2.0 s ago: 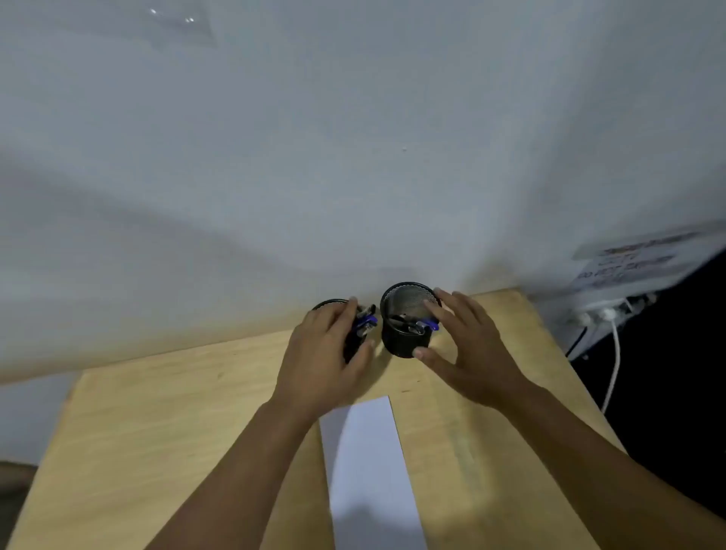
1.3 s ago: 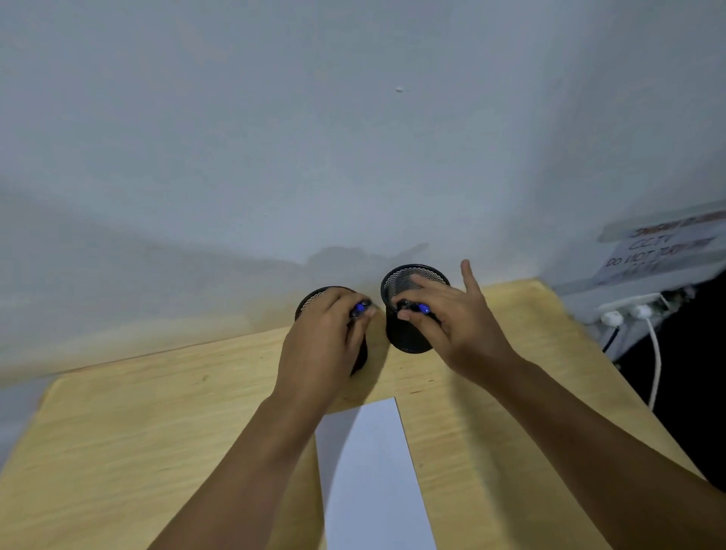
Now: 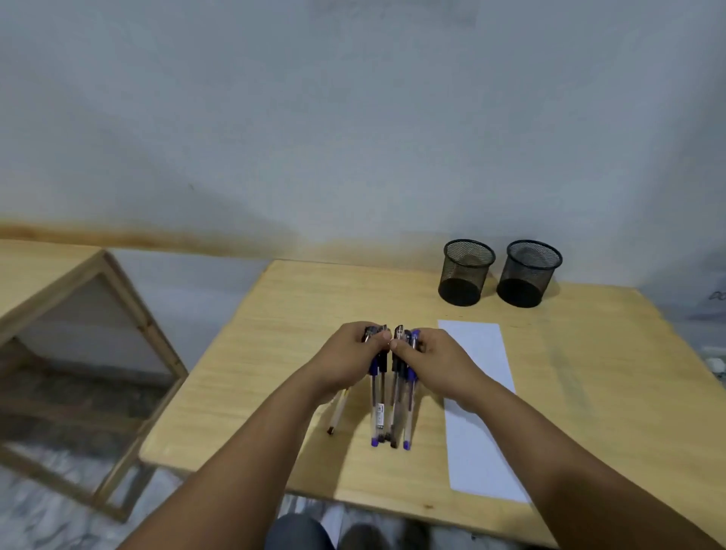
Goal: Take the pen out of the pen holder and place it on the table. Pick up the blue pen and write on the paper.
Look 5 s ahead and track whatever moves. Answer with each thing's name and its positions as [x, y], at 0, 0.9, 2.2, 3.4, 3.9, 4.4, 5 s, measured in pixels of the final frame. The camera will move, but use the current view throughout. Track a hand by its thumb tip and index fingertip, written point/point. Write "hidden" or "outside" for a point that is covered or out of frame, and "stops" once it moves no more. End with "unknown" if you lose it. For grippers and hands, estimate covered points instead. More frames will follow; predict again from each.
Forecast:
bunch of black and blue pens: [375, 386] [366, 386] [385, 363] stops
bunch of black and blue pens: [403, 386] [388, 385] hidden hidden hidden hidden hidden
blue pen: [411, 391] [394, 392] [463, 334] [522, 409] [522, 413] [530, 330] [508, 327]
blue pen cap: hidden hidden [451, 321] hidden [438, 340] stops
left hand: [390, 329]/[385, 354] [374, 362]/[375, 340] [455, 325]/[454, 327] [439, 332]/[436, 317] [488, 420]/[477, 366] stops
right hand: [392, 338]/[400, 360] [397, 362]/[399, 336] [467, 328]/[466, 338] [517, 391]/[506, 366] [528, 397]/[513, 364] [497, 330]/[490, 326] [474, 334]/[483, 333]

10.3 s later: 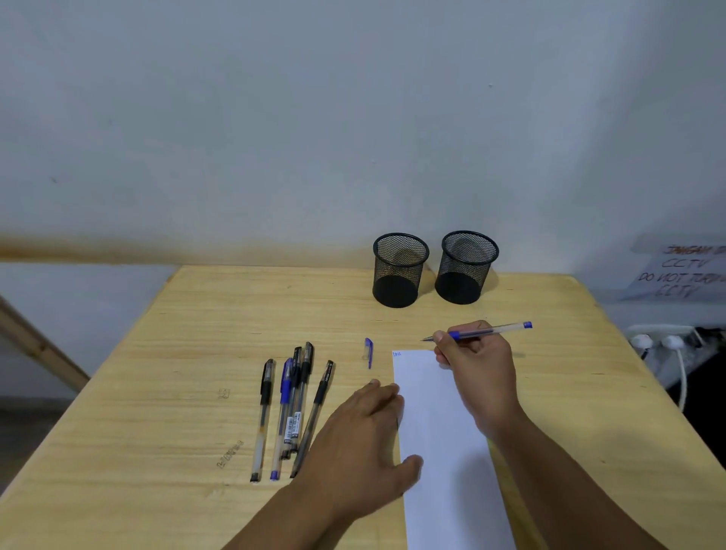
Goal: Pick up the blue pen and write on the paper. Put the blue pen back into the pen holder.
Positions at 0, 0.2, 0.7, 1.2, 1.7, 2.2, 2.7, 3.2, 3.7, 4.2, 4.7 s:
blue pen: [480, 332] [487, 354] [503, 378] [494, 357] [484, 360] [471, 376] [480, 402] [477, 335] [445, 245] [411, 255] [414, 261]
blue pen cap: [369, 352] [369, 352] [372, 351] [374, 347] [390, 366] [392, 376] [401, 391] hidden hidden hidden hidden
left hand: [420, 456]/[406, 395] [419, 437]/[404, 379] [359, 345]/[380, 347] [370, 359]/[366, 353] [382, 373]/[378, 366] [384, 384]/[380, 376] [391, 402]/[390, 398] [418, 380]/[414, 357] [416, 290]/[379, 261] [405, 295]/[395, 270] [396, 297]/[367, 272]
right hand: [440, 332]/[446, 335] [444, 355]/[450, 357] [456, 378]/[461, 380] [445, 356]/[450, 356] [422, 368]/[433, 354] [416, 390]/[425, 370] [415, 408]/[426, 392] [443, 348]/[454, 342] [472, 252]/[462, 256] [415, 244]/[413, 251] [410, 241]/[410, 229]

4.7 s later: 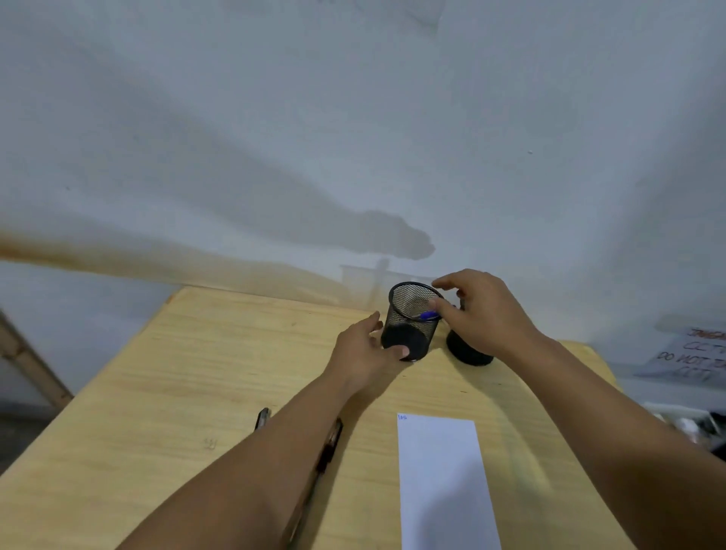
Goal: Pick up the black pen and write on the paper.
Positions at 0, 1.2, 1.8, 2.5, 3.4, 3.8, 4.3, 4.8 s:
black pen: [315, 479] [362, 452] [438, 430] [436, 447] [471, 488] [480, 449] [470, 399] [464, 401]
clear pen cap with black clip: hidden hidden [443, 432] [437, 422] [391, 414] [376, 412] stops
left hand: [408, 351]/[378, 318] [347, 509]/[355, 501] [430, 423]/[438, 415] [421, 400]/[429, 400] [411, 444]/[403, 393] [432, 518]/[407, 429] stops
right hand: [432, 297]/[432, 282] [378, 440]/[379, 412] [450, 444]/[435, 451] [446, 459]/[434, 453] [481, 464]/[464, 436] [453, 438]/[460, 409] [429, 411]/[434, 407] [423, 411]/[429, 411]

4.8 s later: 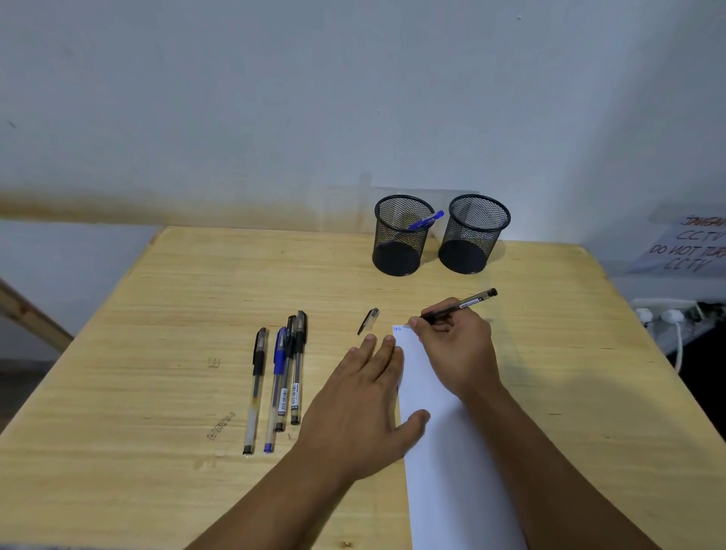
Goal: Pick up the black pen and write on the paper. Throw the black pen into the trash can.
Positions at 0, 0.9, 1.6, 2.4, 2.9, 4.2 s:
black pen: [456, 307] [472, 306] [529, 337] [540, 356] [531, 359] [697, 393]
clear pen cap with black clip: [369, 321] [369, 321] [384, 323] [403, 325] [431, 333] hidden
left hand: [426, 404]/[401, 333] [426, 406]/[401, 334] [388, 331]/[388, 304] [402, 307]/[400, 301] [415, 331]/[416, 320] [602, 398]/[595, 378]
right hand: [415, 317]/[421, 317] [427, 312]/[434, 315] [475, 342]/[479, 337] [479, 355]/[486, 341] [476, 358]/[486, 344] [658, 393]/[652, 375]

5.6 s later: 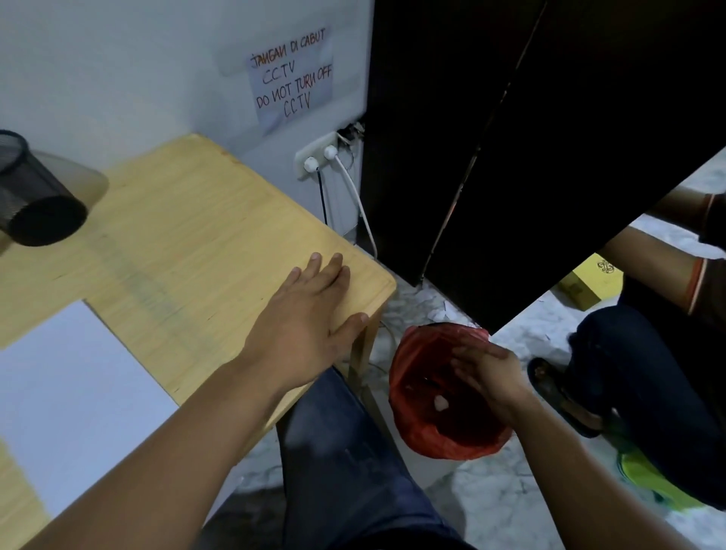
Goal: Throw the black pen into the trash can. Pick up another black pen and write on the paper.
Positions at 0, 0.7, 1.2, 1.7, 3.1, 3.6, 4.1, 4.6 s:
black pen with barcode label: outside outside outside outside outside [32, 443] [55, 425] [25, 373]
left hand: [364, 305]/[346, 258] outside outside outside outside outside outside [19, 426]/outside
right hand: [462, 353]/[457, 345] [208, 269]/[189, 264] outside outside outside outside outside outside

